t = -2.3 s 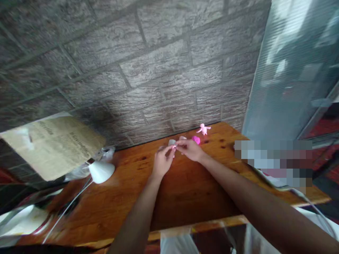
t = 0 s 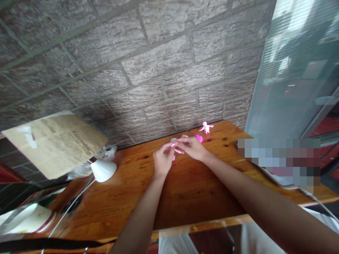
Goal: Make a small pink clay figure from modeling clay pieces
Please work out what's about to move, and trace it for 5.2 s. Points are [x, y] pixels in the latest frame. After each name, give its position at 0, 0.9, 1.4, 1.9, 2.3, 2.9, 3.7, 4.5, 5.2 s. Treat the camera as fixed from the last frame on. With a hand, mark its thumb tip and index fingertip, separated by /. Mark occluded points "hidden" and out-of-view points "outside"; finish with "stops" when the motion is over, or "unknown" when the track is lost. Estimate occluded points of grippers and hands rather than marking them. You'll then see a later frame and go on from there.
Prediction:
left hand: [176, 146]/[175, 144] [171, 143]/[170, 142] [174, 143]/[171, 143] [175, 143]/[172, 143] [175, 143]/[174, 145] [180, 147]/[179, 145] [182, 146]/[181, 145] [180, 148]/[180, 150] [178, 154]/[179, 159]
right hand: [174, 144]/[172, 147] [176, 142]/[175, 143] [175, 147]/[172, 142] [175, 143]/[173, 140] [176, 142]/[173, 139] [176, 141]/[176, 141] [176, 140]/[177, 143] [174, 145]/[173, 141] [172, 150]/[169, 146]

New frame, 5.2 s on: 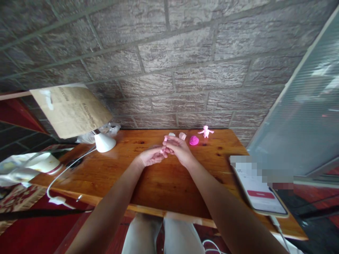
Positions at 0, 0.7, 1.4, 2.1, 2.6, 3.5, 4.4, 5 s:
small light pink clay strip: [165, 145] [148, 141] [162, 149] [156, 147] [158, 146] [156, 147] [160, 141] [162, 140]
left hand: [168, 148]/[168, 152] [155, 144]/[156, 146] [164, 154]/[164, 156] [157, 143]/[158, 151] [157, 144]/[159, 148] [157, 145]/[157, 150] [157, 143]/[157, 142] [160, 149]/[160, 145]
right hand: [162, 142]/[163, 138] [172, 143]/[170, 142] [161, 147]/[161, 142] [159, 144]/[160, 144] [160, 144]/[159, 142] [158, 146]/[157, 143] [165, 137]/[164, 137] [166, 137]/[167, 131]

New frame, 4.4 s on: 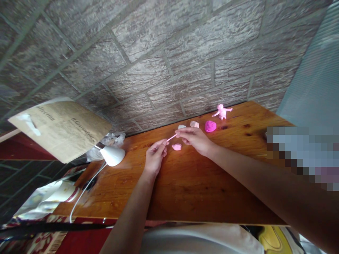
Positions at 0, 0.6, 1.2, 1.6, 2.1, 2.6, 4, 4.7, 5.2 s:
small light pink clay strip: [171, 138] [173, 137] [166, 139] [160, 139] [161, 138] [171, 144] [165, 140] [166, 142] [167, 143]
left hand: [168, 142]/[168, 141] [174, 148]/[172, 144] [166, 142]/[164, 142] [163, 140]/[162, 138] [164, 141]/[163, 140] [173, 146]/[171, 143] [168, 142]/[168, 140] [169, 143]/[167, 142] [170, 145]/[168, 142]
right hand: [176, 133]/[174, 133] [177, 132]/[176, 125] [174, 144]/[173, 145] [174, 136]/[171, 134] [170, 156]/[177, 158] [171, 143]/[171, 143] [170, 136]/[172, 142] [168, 143]/[171, 146] [171, 143]/[169, 137]

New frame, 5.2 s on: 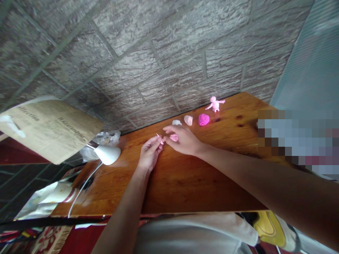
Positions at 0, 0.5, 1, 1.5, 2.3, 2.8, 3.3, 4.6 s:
right hand: [164, 138]/[162, 132] [163, 139]/[160, 140] [165, 135]/[166, 141] [163, 140]/[160, 136] [164, 137]/[161, 135] [165, 137]/[161, 136] [165, 136]/[163, 140] [165, 135]/[166, 142]

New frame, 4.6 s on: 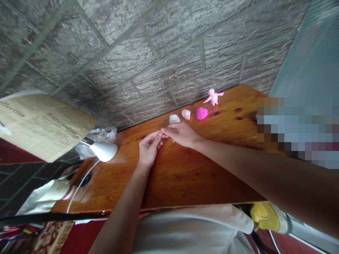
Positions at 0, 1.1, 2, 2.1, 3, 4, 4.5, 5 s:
left hand: [164, 133]/[165, 132] [168, 136]/[165, 135] [168, 136]/[166, 136] [168, 136]/[166, 136] [165, 134]/[170, 139] stops
right hand: [162, 129]/[164, 137] [162, 133]/[162, 134] [161, 133]/[162, 135] [162, 134]/[162, 135] [160, 131]/[163, 135] [159, 135]/[161, 135] [161, 131]/[162, 134] [161, 131]/[160, 129]

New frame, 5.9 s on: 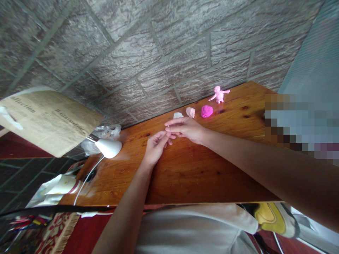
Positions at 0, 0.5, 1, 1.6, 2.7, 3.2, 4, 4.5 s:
left hand: [171, 133]/[175, 137] [173, 134]/[174, 137] [172, 133]/[170, 134] [169, 132]/[169, 131] [168, 132]/[167, 128] [168, 132]/[167, 130] [169, 133]/[168, 131] [166, 131]/[164, 129]
right hand: [165, 130]/[164, 127] [164, 129]/[165, 126] [166, 128]/[166, 126] [167, 129]/[165, 127] [165, 129]/[165, 130] [165, 131]/[164, 130] [167, 131]/[164, 131] [168, 134]/[164, 133]

